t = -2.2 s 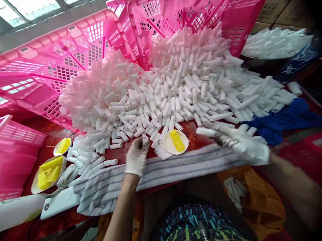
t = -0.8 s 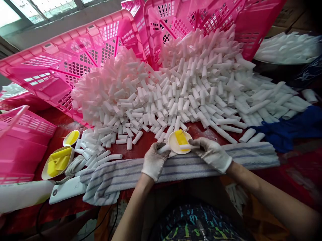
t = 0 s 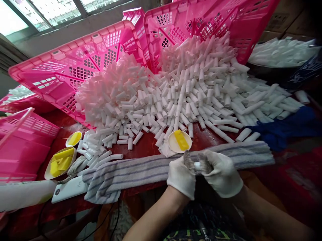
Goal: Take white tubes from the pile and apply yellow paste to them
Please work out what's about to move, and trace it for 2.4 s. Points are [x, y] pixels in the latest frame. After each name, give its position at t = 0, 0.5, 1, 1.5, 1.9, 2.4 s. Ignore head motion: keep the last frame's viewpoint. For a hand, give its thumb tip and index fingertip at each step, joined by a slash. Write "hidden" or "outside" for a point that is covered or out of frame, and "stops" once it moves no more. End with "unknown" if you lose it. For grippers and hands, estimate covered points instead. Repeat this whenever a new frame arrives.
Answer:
white tube: hidden hidden [207, 125] [184, 139] [184, 142] [187, 145]
short white tube: [138, 137] [138, 137] [138, 137] [148, 140] [160, 143] [164, 146]
left hand: [195, 155]/[196, 167] [133, 141]/[131, 137] [123, 147]/[130, 141] [149, 142]/[148, 136] [163, 144]/[162, 138] [169, 147]/[167, 141]

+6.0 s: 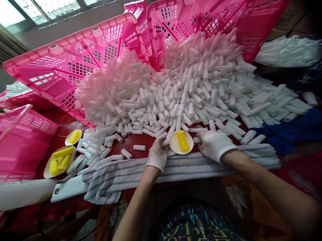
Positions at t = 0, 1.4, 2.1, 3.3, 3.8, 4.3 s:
white tube: hidden [187, 147] [201, 149] hidden hidden hidden
short white tube: [165, 143] [167, 143] [183, 154] hidden hidden hidden
short white tube: [139, 147] [139, 147] [139, 147] [139, 154] [163, 144] [164, 144]
white tube: hidden hidden hidden [214, 129] [202, 130] [187, 140]
left hand: [169, 145]/[167, 138] [170, 146]/[168, 139] [192, 157]/[187, 148] [140, 153]/[141, 150] [167, 145]/[165, 140] [169, 148]/[168, 141]

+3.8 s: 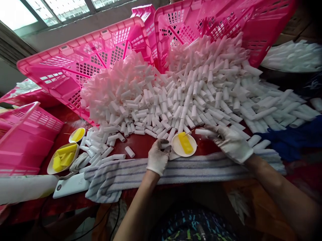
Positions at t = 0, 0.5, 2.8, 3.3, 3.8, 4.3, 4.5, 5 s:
white tube: [204, 133] [189, 142] hidden hidden hidden hidden hidden hidden
short white tube: [130, 152] [130, 152] [132, 150] [157, 143] [168, 145] [168, 149] [168, 149] [177, 153]
white tube: hidden hidden [218, 126] [214, 132] [203, 139] [192, 145] [192, 147] [200, 149]
left hand: [169, 146]/[167, 141] [171, 149]/[170, 143] [129, 150]/[131, 147] [160, 144]/[155, 139] [174, 146]/[166, 141] [173, 152]/[172, 146] [172, 152]/[171, 145] [183, 155]/[178, 149]
right hand: [205, 136]/[201, 128] [192, 144]/[189, 138] [217, 130]/[212, 128] [213, 133]/[210, 129] unknown

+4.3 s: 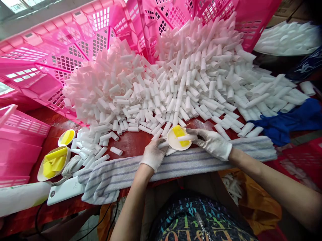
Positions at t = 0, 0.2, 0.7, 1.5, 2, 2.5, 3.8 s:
short white tube: [163, 145] [163, 144] [171, 147] hidden hidden hidden hidden
white tube: [187, 138] [187, 140] [195, 142] hidden hidden hidden hidden
short white tube: [116, 151] [116, 151] [116, 151] [116, 151] [126, 145] [157, 135] [169, 145]
white tube: hidden hidden hidden hidden [217, 122] [183, 129] [194, 142]
left hand: [168, 147]/[167, 140] [168, 147]/[166, 140] [178, 149]/[173, 144] [163, 145]/[165, 140] [129, 145]/[126, 143] [163, 138]/[157, 128] [175, 145]/[171, 139]
right hand: [189, 140]/[186, 135] [188, 142]/[186, 139] [197, 141]/[197, 137] unknown

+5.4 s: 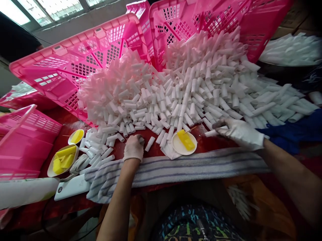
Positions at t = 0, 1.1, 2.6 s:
white tube: [212, 133] [191, 143] [205, 156]
short white tube: [140, 140] [169, 147] [190, 161]
left hand: [142, 141]/[141, 136] [173, 148]/[169, 143] [196, 158]/[196, 162]
right hand: [210, 126]/[211, 129] [197, 144]/[194, 140] [206, 150]/[205, 150]

